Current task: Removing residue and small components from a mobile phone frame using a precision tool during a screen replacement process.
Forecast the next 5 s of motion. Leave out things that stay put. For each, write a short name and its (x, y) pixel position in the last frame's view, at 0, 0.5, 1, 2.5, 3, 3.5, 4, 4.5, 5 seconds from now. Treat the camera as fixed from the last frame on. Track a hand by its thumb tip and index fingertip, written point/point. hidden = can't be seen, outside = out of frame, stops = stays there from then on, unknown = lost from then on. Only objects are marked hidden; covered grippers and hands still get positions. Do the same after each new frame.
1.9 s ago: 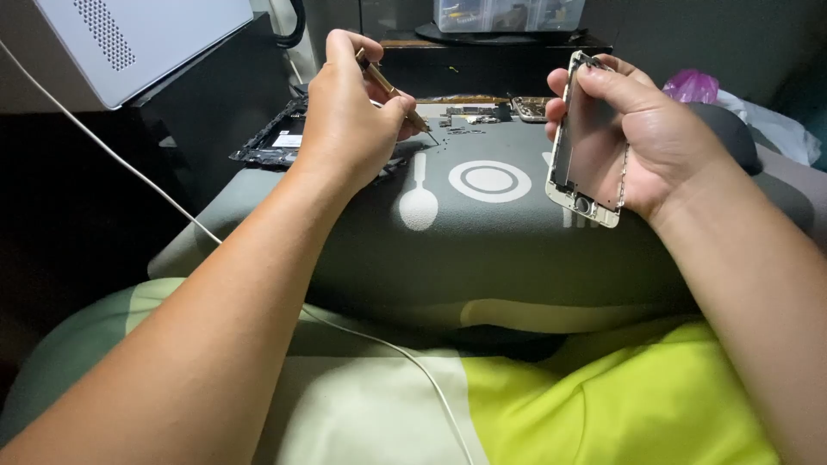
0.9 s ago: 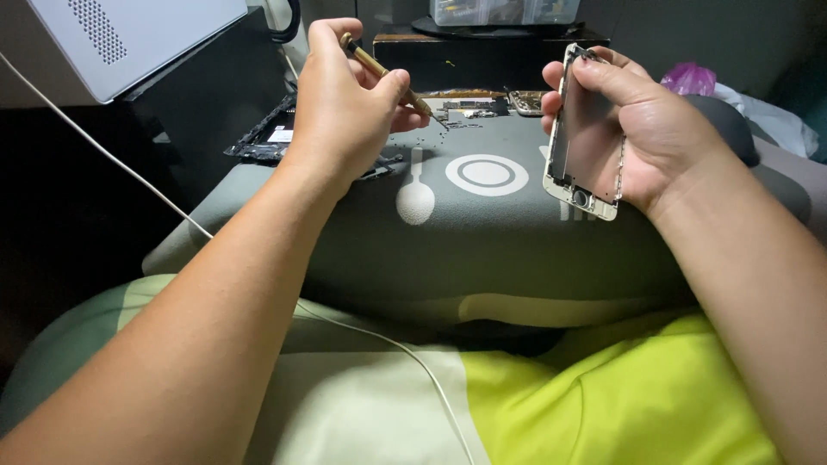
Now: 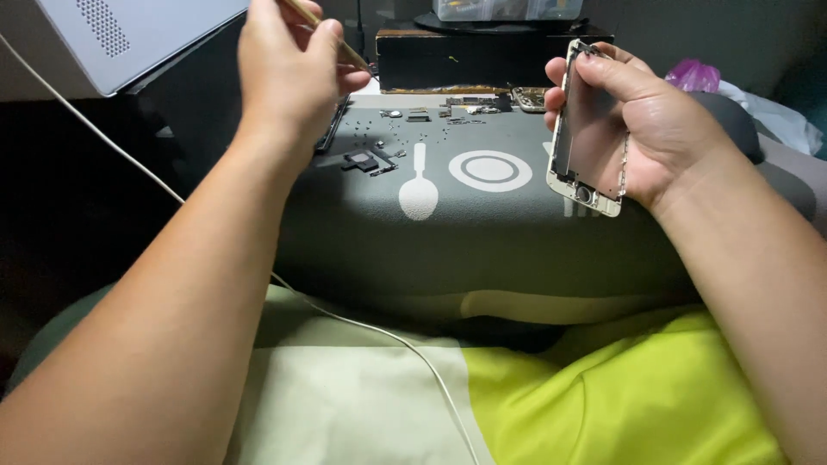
gold precision screwdriver: (323, 30) (405, 12) (332, 49) (451, 58) (432, 83) (435, 82) (428, 94) (421, 103) (419, 104)
left hand: (330, 23)/(316, 18) (429, 49)/(416, 42) (342, 45)/(334, 37) (465, 54)/(449, 55) (446, 72)/(423, 72) (447, 70)/(429, 67) (415, 92)/(422, 72) (417, 112)/(415, 82) (407, 105)/(414, 80)
right hand: (578, 62)/(593, 53) (578, 65)/(596, 53) (578, 65)/(594, 53) (584, 60)/(569, 61) stops

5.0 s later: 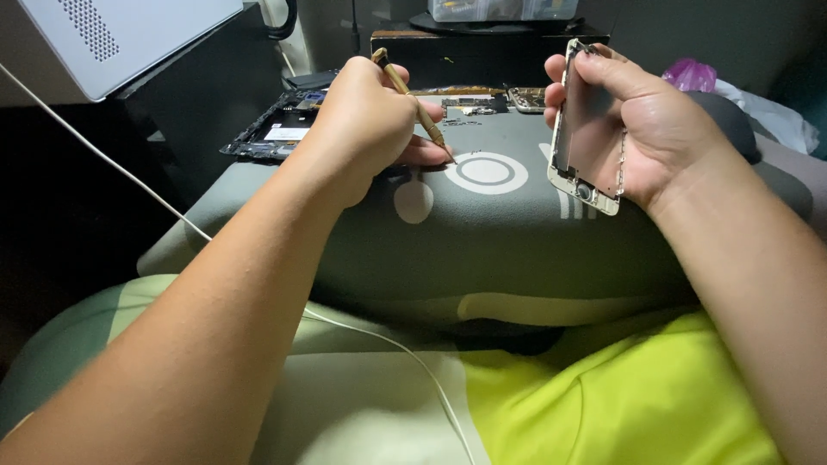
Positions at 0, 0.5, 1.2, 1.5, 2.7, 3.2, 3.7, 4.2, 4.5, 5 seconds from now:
gold precision screwdriver: (415, 106) (415, 85) (401, 87) (409, 97) (408, 104) (409, 99) (411, 112) (409, 94) stops
left hand: (402, 107)/(410, 81) (423, 73)/(405, 73) (406, 67)/(383, 59) (411, 81)/(384, 40) (412, 84)/(384, 47) (426, 75)/(385, 45) (430, 87)/(391, 56) (417, 72)/(384, 40) (405, 79)/(380, 33) (407, 80)/(382, 38)

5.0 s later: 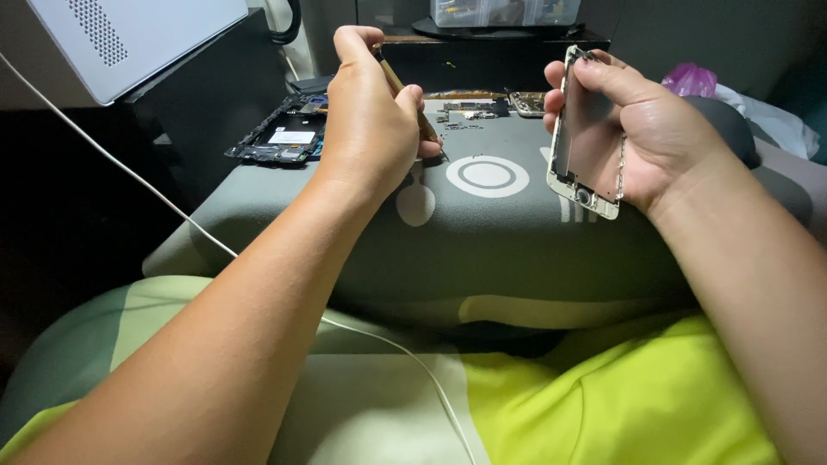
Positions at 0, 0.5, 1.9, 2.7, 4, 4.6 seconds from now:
gold precision screwdriver: (408, 101) (424, 62) (490, 63) (489, 77) (452, 92) (448, 93)
white phone screen assembly: (588, 134) (590, 135) (598, 138) (589, 147) (573, 163) (570, 165)
left hand: (409, 85)/(384, 43) (417, 27)/(374, 29) (484, 68)/(491, 76) (488, 79)/(494, 79) (490, 88)/(472, 103) (485, 97)/(476, 105)
right hand: (576, 69)/(565, 70) (574, 65)/(559, 72) (563, 59)/(573, 72) (552, 74)/(565, 71) (527, 102)/(540, 85) (521, 109)/(540, 85)

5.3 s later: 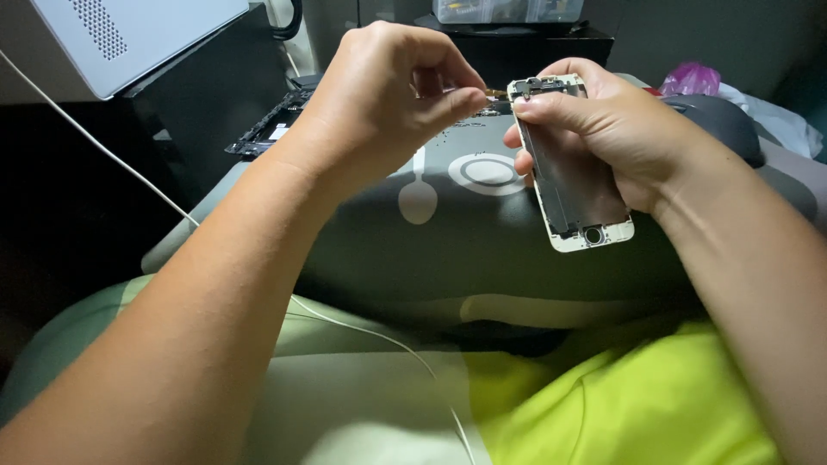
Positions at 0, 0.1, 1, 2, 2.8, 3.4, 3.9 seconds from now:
gold precision screwdriver: (447, 90) (447, 91) (465, 95) (446, 110) (443, 108) (423, 102) (423, 135)
white phone screen assembly: (570, 164) (568, 163) (568, 163) (566, 166) (568, 165) (579, 143) (564, 137)
left hand: (488, 100)/(480, 102) (486, 101)/(480, 103) (485, 89)/(475, 108) (474, 129)/(473, 118) (483, 109)/(473, 129) (450, 111)/(445, 120) (449, 150)/(445, 149)
right hand: (518, 109)/(540, 86) (519, 108)/(541, 85) (525, 104)/(546, 82) (518, 110)/(542, 89) (519, 109)/(543, 89) (563, 93)/(544, 100) (549, 98)/(575, 69)

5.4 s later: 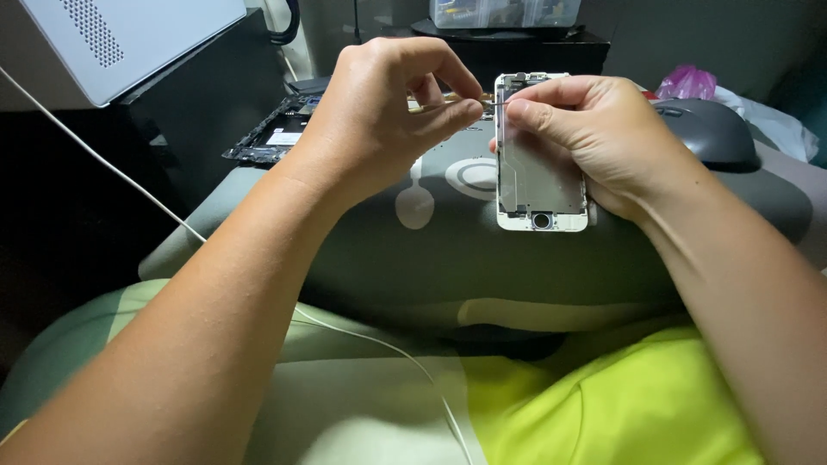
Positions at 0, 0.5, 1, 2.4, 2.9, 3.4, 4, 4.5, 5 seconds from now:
gold precision screwdriver: (437, 102) (436, 101) (438, 101) (437, 86) (437, 84) (441, 75) (443, 88) (461, 103) (466, 112)
white phone screen assembly: (539, 154) (540, 157) (538, 162) (586, 104) (585, 88) (579, 78) (570, 77) (563, 77) (560, 77)
left hand: (480, 110)/(475, 106) (484, 108)/(477, 106) (483, 103)/(475, 109) (465, 73)/(453, 84) (459, 72)/(456, 82) (454, 65)/(460, 64) (460, 75)/(455, 86) (486, 96)/(482, 109) (487, 109)/(486, 116)
right hand: (509, 109)/(507, 110) (509, 108)/(508, 104) (509, 108)/(505, 102) (585, 96)/(558, 79) (576, 88)/(575, 87) (568, 78)/(563, 83) (564, 115)/(616, 77) (546, 113)/(609, 91) (543, 114)/(605, 84)

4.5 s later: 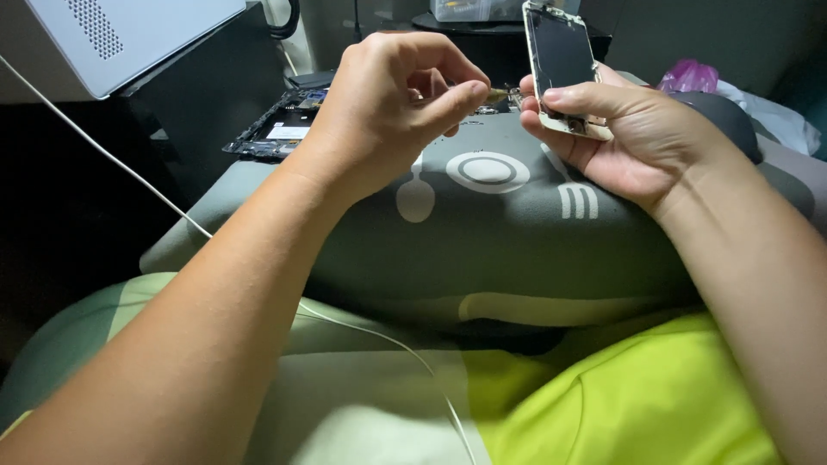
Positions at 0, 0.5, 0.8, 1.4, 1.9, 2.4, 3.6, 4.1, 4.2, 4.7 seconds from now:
gold precision screwdriver: (463, 96) (467, 104) (467, 106) (459, 110) (460, 112) (463, 114) (462, 114) (461, 116) (462, 116) (440, 95)
white phone screen assembly: (565, 70) (562, 70) (560, 73) (557, 75) (554, 76) (553, 78) (551, 78) (551, 78) (550, 78) (563, 49)
left hand: (488, 88)/(483, 101) (489, 102)/(488, 108) (488, 105)/(487, 110) (488, 118)/(485, 108) (490, 120)/(494, 113) (498, 97)/(483, 125) (498, 118)/(502, 114) (504, 110)/(492, 116) (499, 110)/(491, 116) (470, 81)/(453, 97)
right hand: (547, 105)/(611, 85) (545, 107)/(607, 77) (545, 108)/(602, 81) (540, 111)/(594, 77) (539, 112)/(601, 79) (540, 116)/(596, 77) (538, 117)/(591, 74) (538, 117)/(592, 74) (536, 118)/(589, 74) (564, 75)/(572, 31)

